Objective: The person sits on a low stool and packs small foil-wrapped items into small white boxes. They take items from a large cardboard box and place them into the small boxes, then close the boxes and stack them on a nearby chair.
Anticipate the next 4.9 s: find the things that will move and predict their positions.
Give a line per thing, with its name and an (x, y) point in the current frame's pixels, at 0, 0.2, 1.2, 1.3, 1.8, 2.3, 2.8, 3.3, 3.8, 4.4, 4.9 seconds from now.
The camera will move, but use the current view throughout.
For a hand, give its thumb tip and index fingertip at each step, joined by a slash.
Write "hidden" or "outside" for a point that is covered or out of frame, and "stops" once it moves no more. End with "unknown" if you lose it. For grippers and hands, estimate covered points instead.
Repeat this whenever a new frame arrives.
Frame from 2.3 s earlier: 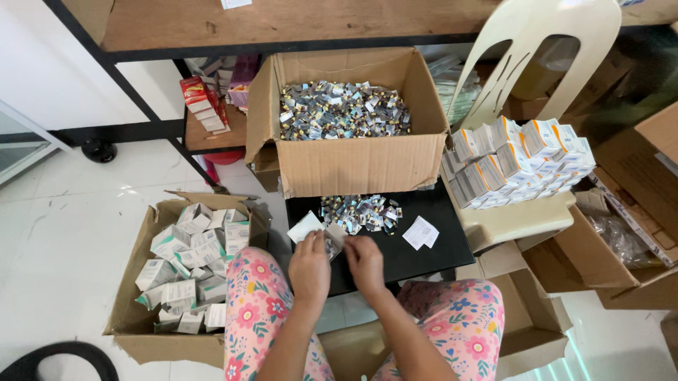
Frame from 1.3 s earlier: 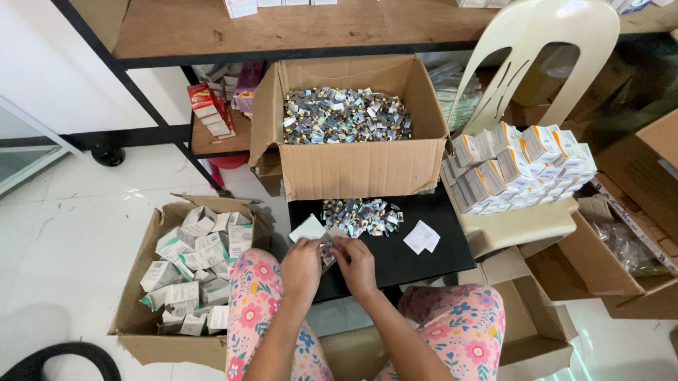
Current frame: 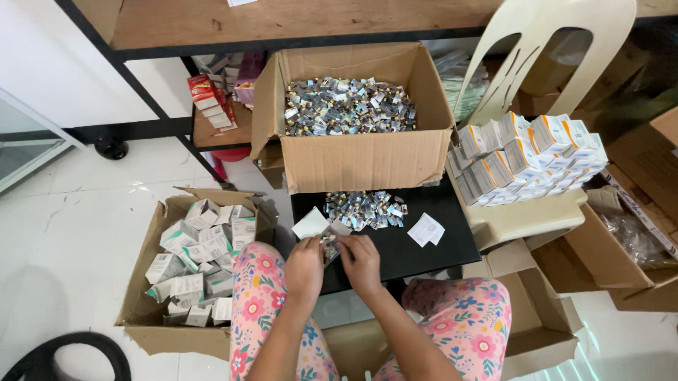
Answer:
small white box with open flaps: (327, 246) (324, 242) (403, 218) stops
left hand: (322, 243)/(321, 234) (325, 255)/(321, 254) (338, 232)/(340, 216) (337, 232)/(339, 219) (344, 229)/(342, 223) (373, 210)/(375, 203) (341, 244)/(340, 240) (395, 217)/(395, 205) (338, 236)/(340, 233) (391, 219)/(391, 212) (324, 232)/(320, 233)
right hand: (342, 244)/(343, 238) (332, 258)/(328, 248) (371, 239)/(370, 231) (353, 237)/(354, 220) (375, 230)/(375, 228) (431, 223)/(433, 219) (364, 247)/(364, 244) (410, 219)/(414, 213) (353, 240)/(352, 235) (413, 222)/(416, 211) (345, 246)/(344, 239)

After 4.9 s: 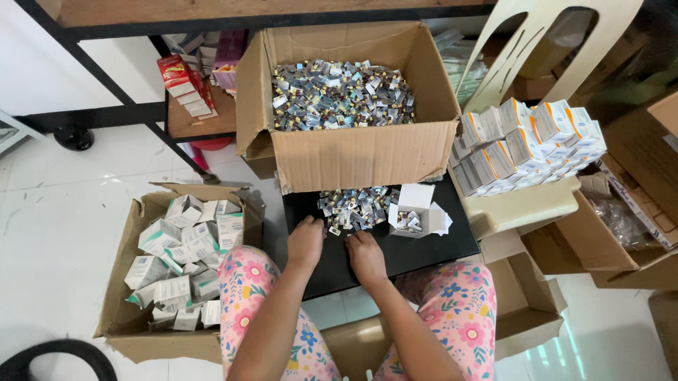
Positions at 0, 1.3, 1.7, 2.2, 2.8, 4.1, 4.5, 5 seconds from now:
left hand: (323, 230)/(320, 231) (347, 237)/(343, 234) (384, 227)/(384, 217) (325, 227)/(326, 217) (396, 219)/(395, 209) (313, 221)/(321, 211) (335, 230)/(332, 231) (390, 217)/(391, 203)
right hand: (347, 245)/(345, 238) (371, 234)/(371, 232) (413, 223)/(416, 216) (358, 232)/(356, 228) (424, 219)/(424, 214) (363, 232)/(360, 229) (355, 237)/(354, 232) (422, 222)/(423, 212)

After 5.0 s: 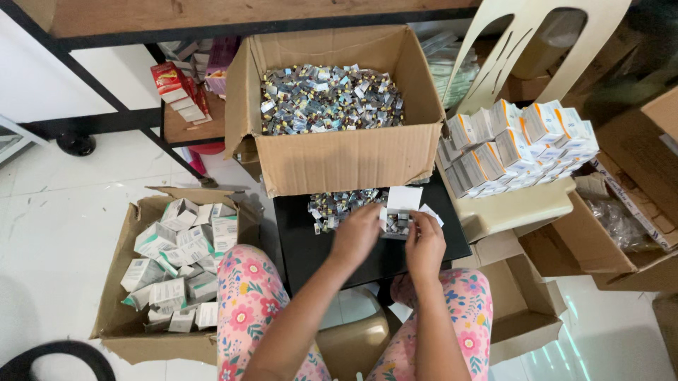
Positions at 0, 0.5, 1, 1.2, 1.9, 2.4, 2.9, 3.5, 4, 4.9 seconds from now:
left hand: (379, 221)/(379, 207) (315, 235)/(310, 236) (308, 236)/(304, 234) (337, 229)/(332, 224) (316, 233)/(316, 219) (310, 230)/(311, 227) (365, 232)/(366, 225) (333, 243)/(331, 239) (330, 225)/(326, 222) (328, 228)/(327, 225)
right hand: (412, 224)/(412, 215) (340, 235)/(341, 232) (341, 238)/(343, 236) (368, 232)/(370, 232) (348, 234)/(347, 222) (340, 237)/(341, 232) (396, 227)/(402, 213) (345, 246)/(346, 245) (351, 237)/(351, 233) (351, 239)/(349, 237)

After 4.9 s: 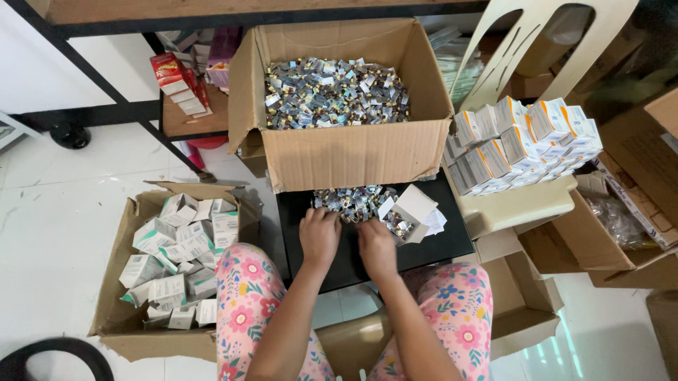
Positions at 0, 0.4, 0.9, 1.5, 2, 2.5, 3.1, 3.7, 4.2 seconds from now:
left hand: (338, 219)/(338, 216) (387, 228)/(389, 212) (318, 222)/(314, 208) (364, 217)/(364, 211) (345, 202)/(345, 192) (346, 228)/(350, 222) (337, 228)/(333, 227) (357, 211)/(359, 205) (329, 222)/(329, 217)
right hand: (361, 231)/(359, 228) (417, 218)/(418, 209) (353, 231)/(353, 220) (389, 222)/(391, 216) (393, 221)/(393, 214) (376, 234)/(375, 230) (354, 238)/(352, 235) (405, 223)/(405, 220) (357, 234)/(352, 222)

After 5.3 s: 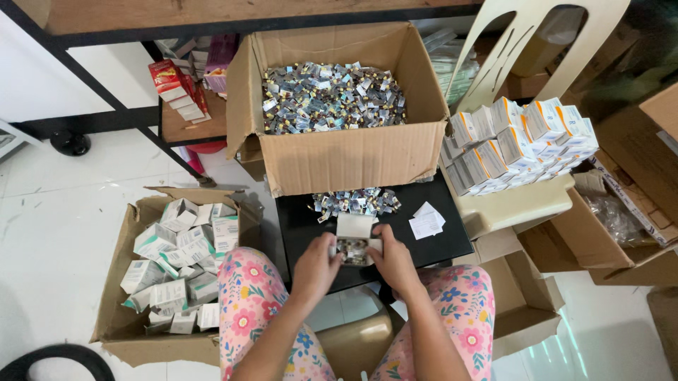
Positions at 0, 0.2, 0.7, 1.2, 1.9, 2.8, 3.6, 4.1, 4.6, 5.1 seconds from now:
left hand: (338, 255)/(332, 243) (319, 221)/(313, 220) (318, 215)/(319, 204) (319, 212)/(317, 201) (319, 203)/(316, 191) (338, 222)/(336, 215) (327, 211)/(324, 209) (319, 198)/(314, 196) (310, 204)/(307, 204) (339, 237)/(334, 230)
right hand: (375, 246)/(381, 231) (391, 219)/(396, 206) (387, 210)/(387, 200) (377, 227)/(376, 220) (392, 214)/(389, 206) (396, 210)/(396, 205) (389, 215)/(389, 207) (381, 218)/(383, 215) (383, 210)/(385, 207) (406, 205)/(407, 202)

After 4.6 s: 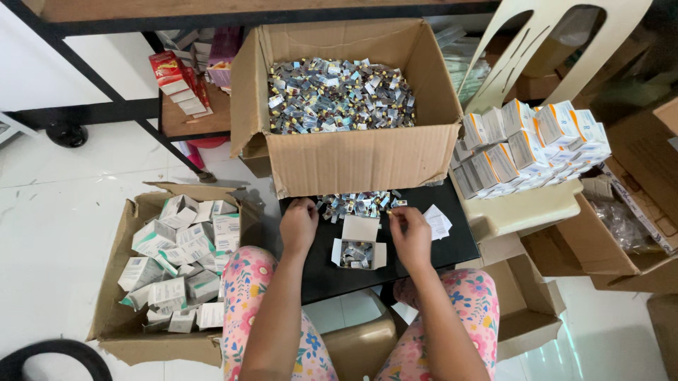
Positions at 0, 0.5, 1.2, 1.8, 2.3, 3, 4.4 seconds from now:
left hand: (313, 209)/(311, 208) (345, 246)/(340, 239) (321, 208)/(319, 204) (324, 215)/(320, 211) (321, 215)/(317, 213) (325, 210)/(322, 203) (355, 258)/(355, 249)
right hand: (391, 217)/(393, 214) (413, 211)/(414, 207) (371, 245)/(370, 233) (403, 219)/(404, 204) (376, 246)/(375, 239) (381, 229)/(380, 219) (383, 223)/(388, 216)

